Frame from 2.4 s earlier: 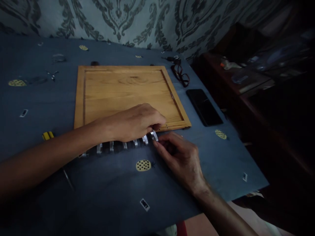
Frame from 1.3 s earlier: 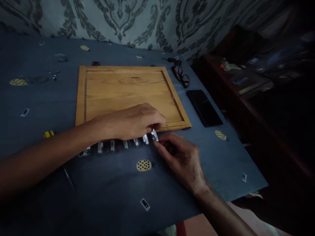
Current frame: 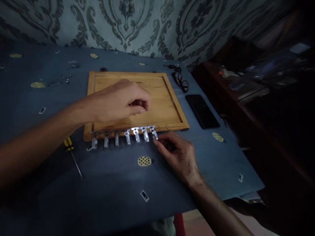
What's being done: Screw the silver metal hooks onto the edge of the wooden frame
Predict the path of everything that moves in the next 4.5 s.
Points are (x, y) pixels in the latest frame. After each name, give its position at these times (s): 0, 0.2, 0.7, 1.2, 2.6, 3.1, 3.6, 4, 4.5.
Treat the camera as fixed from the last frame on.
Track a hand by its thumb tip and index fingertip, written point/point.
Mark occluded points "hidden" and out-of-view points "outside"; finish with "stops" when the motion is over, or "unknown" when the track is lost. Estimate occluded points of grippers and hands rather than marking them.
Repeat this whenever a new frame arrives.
yellow and black screwdriver: (70, 149) (70, 149) (70, 149) hidden (179, 114) (183, 116) (185, 116) (188, 115) (184, 114)
silver metal hook rail: (126, 134) (125, 134) (125, 134) (124, 133) (137, 131) (137, 133) (136, 133) (137, 135) (132, 134)
left hand: (142, 110)/(143, 114) (119, 114)/(119, 118) (70, 122)/(65, 121) unknown
right hand: (155, 139)/(157, 143) (159, 136)/(157, 135) (155, 139)/(152, 131) (154, 140)/(151, 131) (155, 140)/(153, 130) (155, 139)/(153, 130) (154, 140)/(152, 130) (155, 140)/(153, 130) (156, 140)/(158, 143)

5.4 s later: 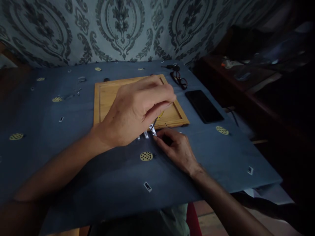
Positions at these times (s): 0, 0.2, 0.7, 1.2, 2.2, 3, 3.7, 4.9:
yellow and black screwdriver: (160, 115) (159, 117) (160, 115) (165, 114) (167, 115) (167, 116) (165, 114) (163, 114)
left hand: (168, 98)/(171, 108) (170, 102)/(172, 107) (164, 99)/(173, 105) (176, 103)/(178, 105) (177, 103)/(181, 105) (178, 102)/(181, 104) (180, 103)/(182, 102) (174, 99)/(176, 104)

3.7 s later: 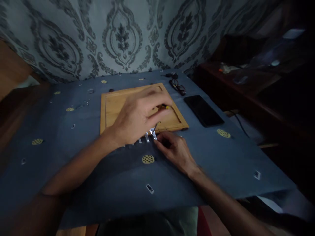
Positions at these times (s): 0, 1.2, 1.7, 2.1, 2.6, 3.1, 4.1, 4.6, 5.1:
left hand: (170, 110)/(172, 109) (166, 107)/(168, 111) (166, 109)/(169, 109) (166, 110)/(168, 112) (164, 111)/(167, 111) (166, 110)/(169, 115) (167, 111)/(175, 111) (166, 109)/(175, 111) (170, 113)/(173, 113)

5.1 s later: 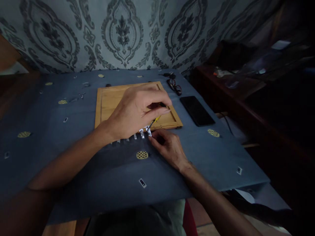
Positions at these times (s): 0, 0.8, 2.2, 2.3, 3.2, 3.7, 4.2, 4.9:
left hand: (167, 108)/(170, 108) (165, 107)/(167, 108) (163, 108)/(165, 113) (161, 107)/(166, 111) (164, 107)/(163, 112) (162, 108)/(169, 109) (166, 107)/(167, 110) (169, 111)/(166, 112)

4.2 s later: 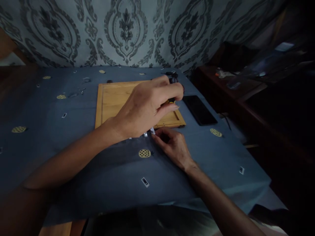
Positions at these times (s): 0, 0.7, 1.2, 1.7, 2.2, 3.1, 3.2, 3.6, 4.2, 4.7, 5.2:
left hand: (175, 103)/(175, 106) (178, 107)/(174, 108) (175, 106)/(174, 110) (172, 105)/(173, 112) (175, 104)/(178, 107) (174, 103)/(177, 104) (173, 103)/(178, 104) (172, 102)/(183, 104) (193, 73)/(193, 96) (221, 67)/(202, 102) (193, 82)/(198, 92)

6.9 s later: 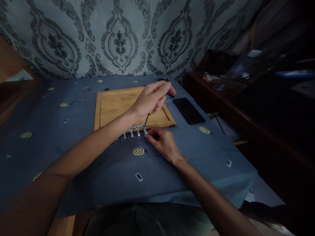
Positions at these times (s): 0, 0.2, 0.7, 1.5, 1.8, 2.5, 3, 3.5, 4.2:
yellow and black screwdriver: (150, 113) (150, 114) (150, 95) (112, 120) (108, 118) hidden hidden hidden (143, 118)
left hand: (172, 80)/(173, 95) (172, 82)/(172, 96) (163, 86)/(158, 97) (141, 138)/(134, 130) (141, 133)/(133, 126) (164, 64)/(166, 90) (166, 74)/(162, 97) (164, 81)/(164, 100) (160, 83)/(162, 96)

